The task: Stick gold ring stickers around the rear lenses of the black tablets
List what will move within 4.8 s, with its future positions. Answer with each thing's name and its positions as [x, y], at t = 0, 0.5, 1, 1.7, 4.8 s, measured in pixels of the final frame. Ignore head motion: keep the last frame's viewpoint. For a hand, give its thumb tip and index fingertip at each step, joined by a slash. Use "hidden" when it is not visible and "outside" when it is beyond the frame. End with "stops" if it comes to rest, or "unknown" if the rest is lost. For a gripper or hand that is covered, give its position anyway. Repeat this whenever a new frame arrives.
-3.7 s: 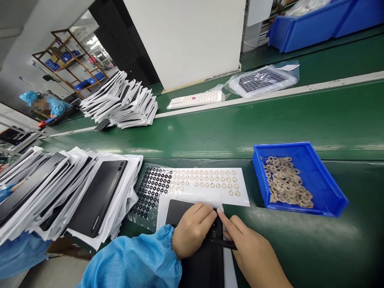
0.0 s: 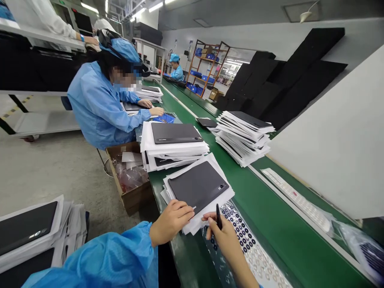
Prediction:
black tweezers: [218, 217] [213, 206] [213, 208] [212, 210] hidden
black tablet on white sheet: [198, 186] [199, 185] [209, 182] [210, 182] outside
left hand: [191, 219]/[196, 216] [194, 222]/[198, 209] [195, 205]/[203, 196] [196, 203]/[204, 194] outside
right hand: [207, 215]/[205, 218] [200, 208]/[206, 208] unknown

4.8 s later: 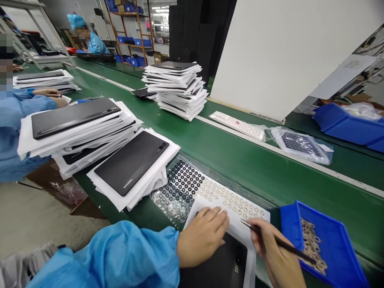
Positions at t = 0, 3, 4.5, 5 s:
black tweezers: hidden [279, 272] hidden [293, 227]
left hand: [224, 241]/[226, 221] [230, 254]/[235, 248] [233, 270]/[239, 254] [230, 258]/[234, 252]

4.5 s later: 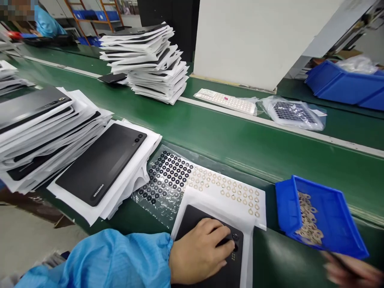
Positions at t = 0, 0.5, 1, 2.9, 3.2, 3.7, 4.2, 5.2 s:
black tweezers: hidden [291, 211] hidden [248, 202] [176, 192] [172, 194] [174, 195] [250, 229]
black tablet on white sheet: [207, 254] [211, 254] [211, 259] [204, 239] [204, 239] [204, 239] [204, 239] [212, 266]
left hand: [228, 263]/[234, 244] [224, 251]/[228, 244] [222, 252]/[227, 245] [164, 214]/[163, 224] [158, 224]/[160, 221] [158, 218]/[159, 218] [159, 218]/[161, 218] [182, 266]/[195, 257]

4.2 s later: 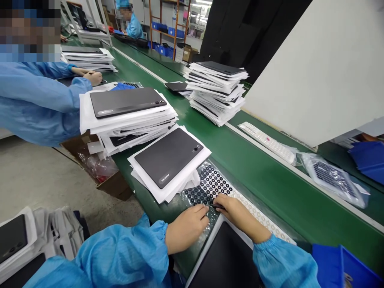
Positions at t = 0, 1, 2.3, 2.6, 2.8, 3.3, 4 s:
black tweezers: [217, 206] [286, 269] [279, 262] [285, 272] [294, 285] [290, 283] [288, 282]
black tablet on white sheet: [227, 262] [234, 287] outside outside [219, 287] [210, 287] outside
left hand: [203, 221]/[204, 222] [225, 271]/[233, 269] [221, 273]/[232, 271] [222, 274]/[233, 275] [232, 269]/[233, 273] [267, 272]/[266, 272] [269, 272]/[265, 271]
right hand: [219, 208]/[214, 209] [265, 265]/[269, 276] [261, 264]/[270, 275] [267, 271]/[274, 279] [277, 278]/[274, 275] [278, 283]/[280, 284] [278, 282]/[277, 280]

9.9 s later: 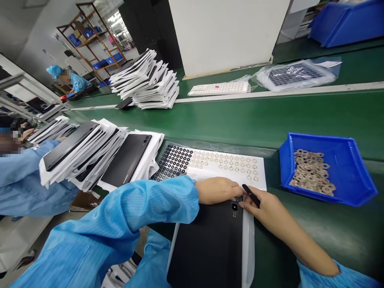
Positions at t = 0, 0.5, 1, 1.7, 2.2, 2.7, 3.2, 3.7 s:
black tweezers: [251, 195] [251, 194] [251, 195] [270, 221] [247, 217] [244, 216] [252, 212] [210, 196]
black tablet on white sheet: [208, 243] [208, 243] [208, 245] [208, 231] [206, 227] [207, 229] [206, 230] [192, 214]
left hand: [236, 200]/[240, 198] [238, 201]/[239, 201] [239, 201]/[242, 200] [227, 205]/[222, 207] [225, 205]/[221, 208] [225, 205]/[221, 208] [225, 205]/[222, 207] [194, 224]/[194, 230]
right hand: [242, 201]/[244, 202] [242, 200]/[246, 203] [241, 200]/[241, 200] [250, 211]/[245, 207] [236, 213]/[233, 206] [232, 208]/[230, 203] [239, 203]/[241, 199] [194, 192]/[196, 189]

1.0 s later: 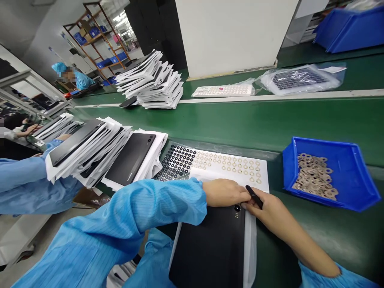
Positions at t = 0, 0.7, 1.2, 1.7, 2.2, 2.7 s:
black tweezers: [254, 197] [273, 222] [250, 218] [247, 217] [256, 213] [214, 196]
black tablet on white sheet: [210, 245] [210, 230] [208, 226] [209, 229] [208, 230] [195, 213]
left hand: [242, 202]/[244, 202] [230, 206]/[224, 208] [228, 206]/[223, 208] [228, 206]/[224, 209] [228, 206]/[225, 208] [197, 223]/[197, 229]
right hand: [244, 201]/[244, 202] [253, 212]/[248, 208] [239, 214]/[236, 207] [235, 209]/[233, 204] [242, 204]/[244, 201] [198, 191]/[200, 189]

